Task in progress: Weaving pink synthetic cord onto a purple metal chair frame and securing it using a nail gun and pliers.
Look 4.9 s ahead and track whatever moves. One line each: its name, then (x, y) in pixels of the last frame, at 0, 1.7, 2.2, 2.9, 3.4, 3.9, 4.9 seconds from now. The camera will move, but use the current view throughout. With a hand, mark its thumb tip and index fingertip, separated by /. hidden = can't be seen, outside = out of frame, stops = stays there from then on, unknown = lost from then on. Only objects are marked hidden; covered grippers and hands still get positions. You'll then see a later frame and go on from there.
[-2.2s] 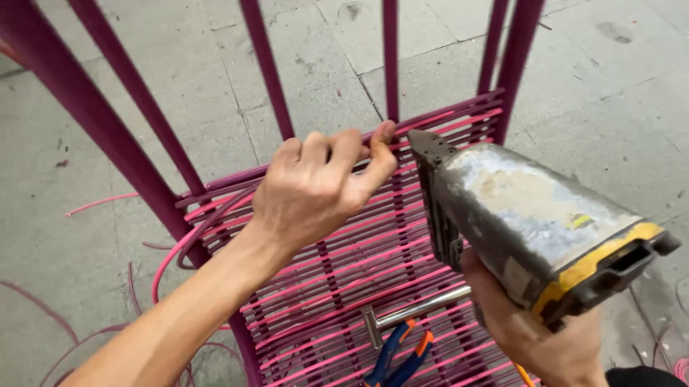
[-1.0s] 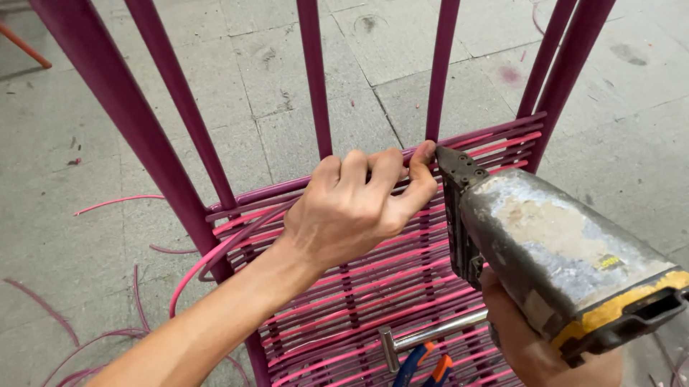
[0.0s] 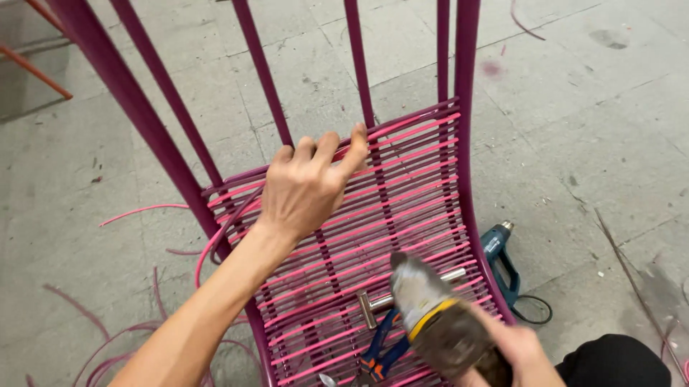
worn grey and yellow nail gun: (439, 317) hidden (331, 343) (331, 343) (331, 343) (331, 343) hidden
length of pink cord: (201, 263) (212, 304) (180, 252) (183, 269) (141, 265) stops
length of purple cord: (239, 212) (277, 155) (264, 158) (257, 167) (266, 160) stops
left hand: (346, 158)/(357, 129) (264, 173)/(296, 143) (266, 163)/(285, 142) (257, 171)/(277, 142) (267, 165)/(278, 163) (274, 154)/(264, 175) (278, 154)/(267, 170)

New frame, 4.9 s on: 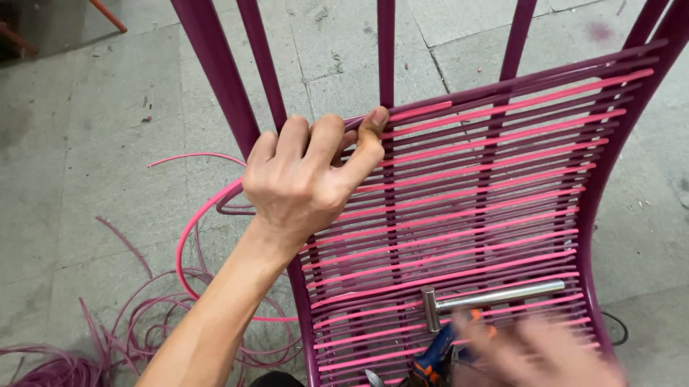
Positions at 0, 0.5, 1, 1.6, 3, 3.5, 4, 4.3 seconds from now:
worn grey and yellow nail gun: hidden hidden hidden (338, 206) hidden hidden outside outside
length of pink cord: (180, 247) (179, 254) (163, 260) (153, 264) (183, 270) (194, 278) (182, 294) (147, 313)
length of purple cord: (353, 124) (351, 124) (348, 122) (345, 116) (367, 115) (338, 130) (292, 149) (288, 148)
left hand: (370, 115)/(352, 138) (375, 117)/(355, 141) (369, 116)/(347, 137) (363, 112)/(339, 132) (327, 126)/(334, 112) (306, 142)/(300, 138) (259, 177)/(264, 155) (260, 167)/(272, 147)

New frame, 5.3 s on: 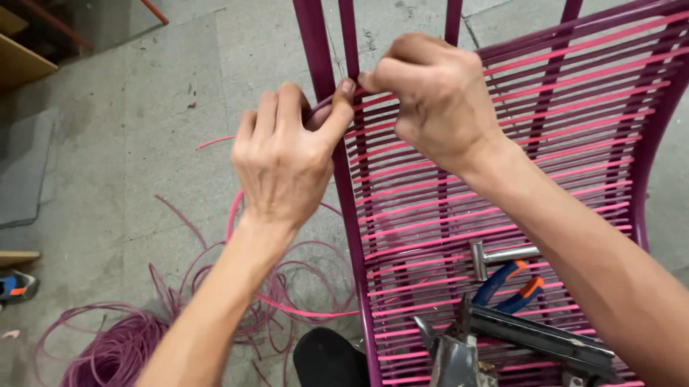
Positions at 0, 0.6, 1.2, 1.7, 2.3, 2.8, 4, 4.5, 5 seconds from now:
worn grey and yellow nail gun: (490, 355) (490, 355) (490, 355) (490, 355) (490, 355) (490, 355) (516, 229) (418, 178) (412, 179)
length of pink cord: (230, 220) (262, 223) (198, 239) (204, 233) (202, 233) (208, 226) (185, 248) (158, 266) (132, 266)
length of purple cord: (321, 106) (324, 122) (325, 112) (330, 109) (325, 110) (321, 108) (313, 105) stops
left hand: (327, 106)/(346, 85) (329, 122)/(356, 92) (319, 116)/(347, 95) (321, 119)/(351, 93) (320, 120)/(349, 96) (317, 115)/(341, 97) (310, 123)/(334, 91) (313, 119)/(327, 90) (315, 117)/(321, 88)
right hand: (398, 83)/(375, 81) (404, 84)/(382, 80) (409, 99)/(385, 95) (383, 82)/(385, 92) (414, 93)/(385, 85) (546, 380)/(527, 355) (557, 271)/(559, 238) (437, 215)/(436, 182) (489, 220)/(479, 146)

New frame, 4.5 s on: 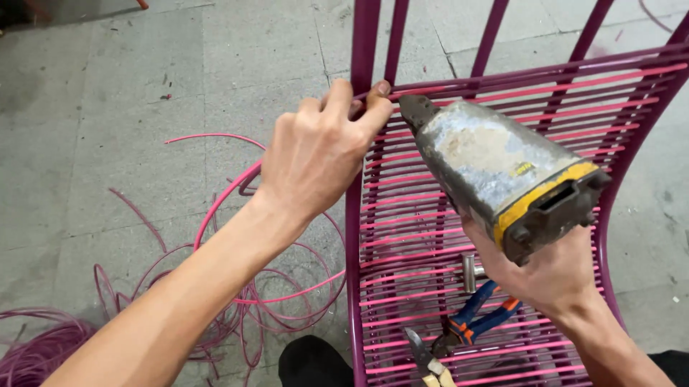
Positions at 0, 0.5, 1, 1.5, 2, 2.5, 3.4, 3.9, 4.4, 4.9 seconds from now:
worn grey and yellow nail gun: (501, 172) (475, 178) (462, 170) (463, 169) (529, 236) (508, 246) (505, 262) (461, 214) (487, 236) (475, 206)
length of pink cord: (200, 234) (192, 237) (190, 234) (193, 231) (205, 222) (228, 194) (210, 203) stops
left hand: (360, 113)/(378, 87) (363, 111)/(374, 84) (366, 107)/(369, 91) (365, 112)/(370, 95) (362, 111)/(379, 90) (358, 119)/(391, 95) (388, 99)/(369, 98) (379, 91)/(353, 54) (370, 95)/(348, 58) (371, 97)/(347, 54)
right hand: (467, 221)/(472, 188) (504, 232)/(505, 163) (504, 223)/(494, 140) (498, 228)/(488, 140) (529, 282)/(526, 265) (511, 292)/(520, 264) (505, 330)/(510, 288) (475, 258)/(480, 180) (501, 271)/(496, 191) (487, 242)/(486, 163)

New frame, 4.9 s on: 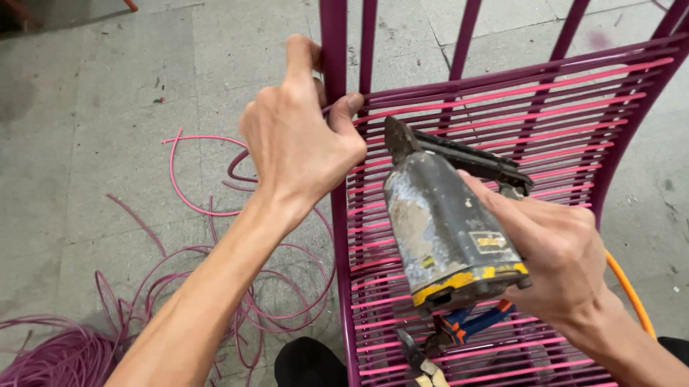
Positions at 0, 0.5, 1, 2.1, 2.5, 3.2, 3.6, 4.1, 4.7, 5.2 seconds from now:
worn grey and yellow nail gun: (447, 220) (377, 193) (369, 188) (376, 185) (371, 195) (529, 334) (581, 369) (607, 364) outside outside
cream-handled shears: (424, 365) (424, 365) (424, 365) (424, 365) (424, 365) (424, 365) (424, 365) (424, 365) (412, 357) (423, 314)
length of purple cord: (326, 110) (241, 157) (238, 159) (240, 161) (238, 162) (344, 106) (381, 92) (348, 86) (373, 72) (368, 97)
left hand: (346, 102)/(316, 59) (346, 100)/(313, 61) (351, 102)/(309, 63) (347, 102)/(314, 59) (343, 98)/(311, 51) (324, 110)/(310, 66) (366, 129)/(382, 72) (373, 110)/(392, 71) (340, 100)/(364, 69) (341, 104)/(352, 95)
right hand: (469, 250)/(464, 169) (480, 241)/(455, 147) (464, 241)/(454, 142) (462, 227)/(456, 154) (451, 230)/(456, 147) (555, 363)/(526, 277) outside/(561, 318) (529, 380)/(549, 314) outside/(415, 361) (419, 342)/(424, 306)

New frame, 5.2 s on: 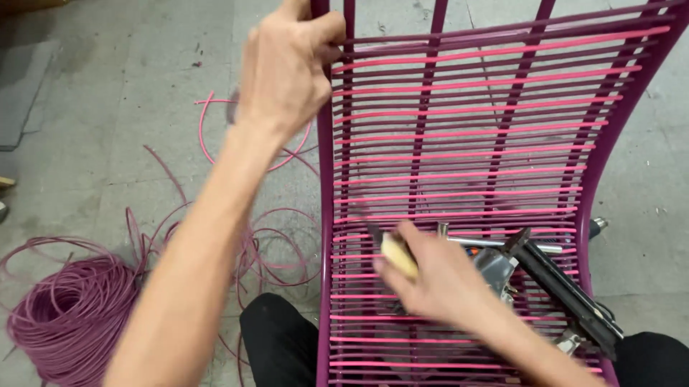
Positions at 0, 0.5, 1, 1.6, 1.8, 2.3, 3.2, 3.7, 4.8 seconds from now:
blue and orange pliers: (472, 253) (472, 253) (472, 253) (472, 253) (472, 253) (472, 253) (422, 312) (451, 132) (387, 22)
cream-handled shears: (394, 252) (376, 276) stops
length of purple cord: (350, 42) (343, 42) (348, 35) (345, 32) (340, 23) (350, 47) (353, 50) (362, 54) (343, 40)
left hand: (328, 48)/(335, 38) (332, 49)/(335, 41) (330, 45)/(330, 43) (330, 38)/(328, 34) (334, 25)/(330, 26) (333, 45)/(345, 34) (339, 57)/(337, 51) (349, 66)/(357, 58) (337, 51)/(336, 41)
right hand: (383, 267)/(393, 241) (380, 114)/(379, 90) (361, 36)/(359, 41) (353, 43)/(364, 38) (352, 29)/(363, 30) (433, 139)/(425, 112) (437, 330)/(421, 299) (435, 111)/(409, 136) (417, 51)/(439, 22)

